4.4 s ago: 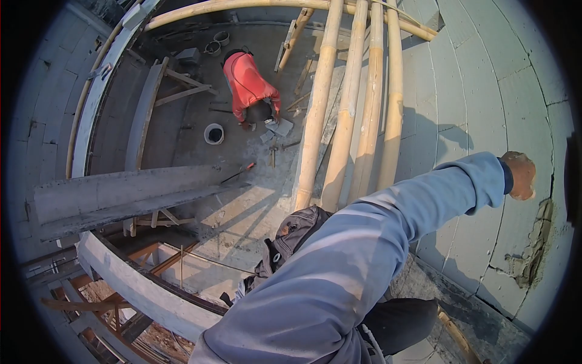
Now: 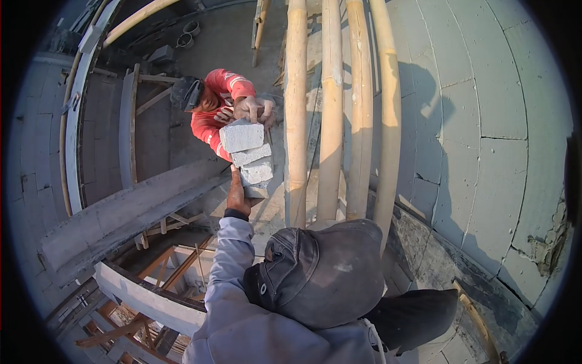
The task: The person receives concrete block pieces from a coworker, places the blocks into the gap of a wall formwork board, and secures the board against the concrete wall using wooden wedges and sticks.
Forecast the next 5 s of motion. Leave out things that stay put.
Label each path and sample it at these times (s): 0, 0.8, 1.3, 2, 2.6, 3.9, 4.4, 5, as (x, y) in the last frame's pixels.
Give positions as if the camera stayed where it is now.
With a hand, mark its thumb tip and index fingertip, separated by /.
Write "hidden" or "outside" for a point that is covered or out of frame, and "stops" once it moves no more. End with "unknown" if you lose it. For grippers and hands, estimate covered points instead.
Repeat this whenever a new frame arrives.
small gray concrete block piece: (257, 189) (285, 186) (305, 180) (321, 195) (501, 188) (500, 309) (498, 318) (495, 329)
rough concrete block piece with mortar: (256, 171) (280, 160) (307, 157) (318, 167) hidden hidden hidden hidden
split bamboo stick: (476, 318) (477, 321) (478, 325) (473, 324) (504, 357) hidden hidden (497, 362)
stack of white concrete block pieces: (246, 144) (287, 123) (314, 128) (320, 136) hidden hidden hidden hidden
left hand: (232, 167)/(246, 169) (278, 170)/(258, 156) (322, 201)/(318, 180) (315, 206)/(311, 179) (518, 241)/(523, 191) (494, 333)/(510, 322) outside/(498, 358) outside

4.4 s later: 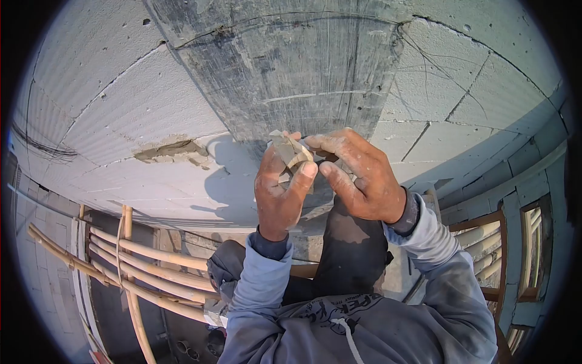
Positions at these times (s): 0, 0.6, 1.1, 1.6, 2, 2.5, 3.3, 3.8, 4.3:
small gray concrete block piece: (290, 150) (303, 146) (294, 149) (301, 161) stops
split bamboo stick: (291, 152) (281, 161) (281, 161) (270, 173) (288, 170) (299, 176) stops
long flat bamboo stick: hidden hidden hidden hidden (472, 270) (448, 267) (508, 217) (488, 10) outside
left hand: (309, 168)/(299, 146) (325, 166)/(319, 153) (321, 167)/(314, 151) (317, 163)/(313, 164) (302, 165)/(307, 161) (307, 167)/(307, 162) (283, 64)/(260, 16) (291, 48)/(266, 40) (278, 49)/(261, 48)
right hand: (327, 172)/(318, 141) (336, 176)/(326, 157) (334, 181)/(324, 158) (333, 188)/(331, 157) (351, 206)/(355, 185) (436, 284)/(442, 283) (526, 209)/(522, 190) unknown

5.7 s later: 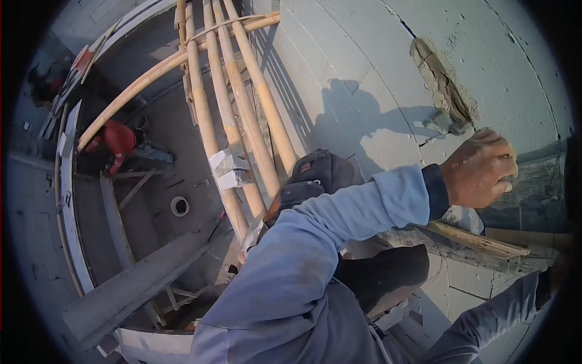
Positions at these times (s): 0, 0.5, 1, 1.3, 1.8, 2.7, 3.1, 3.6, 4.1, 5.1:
long flat bamboo stick: (532, 239) (514, 241) (514, 243) (517, 245) hidden hidden hidden hidden hidden hidden
left hand: (503, 187)/(506, 174) (231, 154)/(206, 158) (245, 178)/(215, 176) (239, 177)/(214, 172) unknown

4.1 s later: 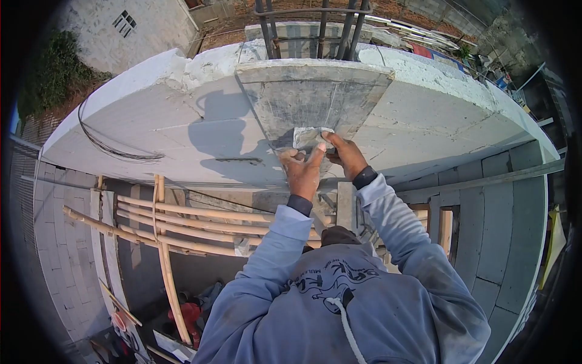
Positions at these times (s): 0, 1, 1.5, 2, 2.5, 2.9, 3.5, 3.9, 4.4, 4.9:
left hand: (320, 147)/(298, 152) (321, 153)/(315, 150) (320, 154)/(315, 151) (322, 159)/(316, 152) (323, 157)/(317, 153) (300, 168)/(303, 163) (259, 235)/(261, 237) (254, 251)/(256, 252) (256, 255)/(258, 256) (278, 233)/(277, 234)
right hand: (330, 132)/(325, 139) (323, 142)/(320, 149) (313, 143)/(319, 156) (315, 154)/(314, 150) (311, 147)/(322, 158) (335, 163)/(338, 171) (325, 208)/(336, 201) (313, 215)/(323, 205) (330, 221)/(336, 219) (380, 259)/(381, 263)

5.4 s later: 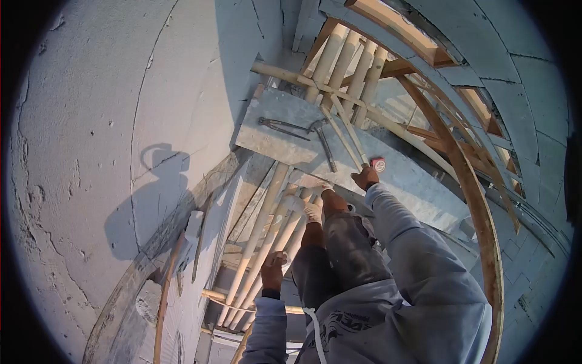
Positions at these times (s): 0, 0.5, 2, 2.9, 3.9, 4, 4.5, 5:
thick bamboo wedge strip: (341, 138) (338, 125) (170, 331) outside hidden hidden hidden hidden
thin bamboo wedge strip: (350, 130) (345, 122) (164, 286) hidden hidden hidden hidden hidden
left hand: (279, 255)/(282, 254) (284, 233)/(286, 234) outside unknown
right hand: (353, 175)/(364, 166) (344, 148)/(354, 142) outside unknown

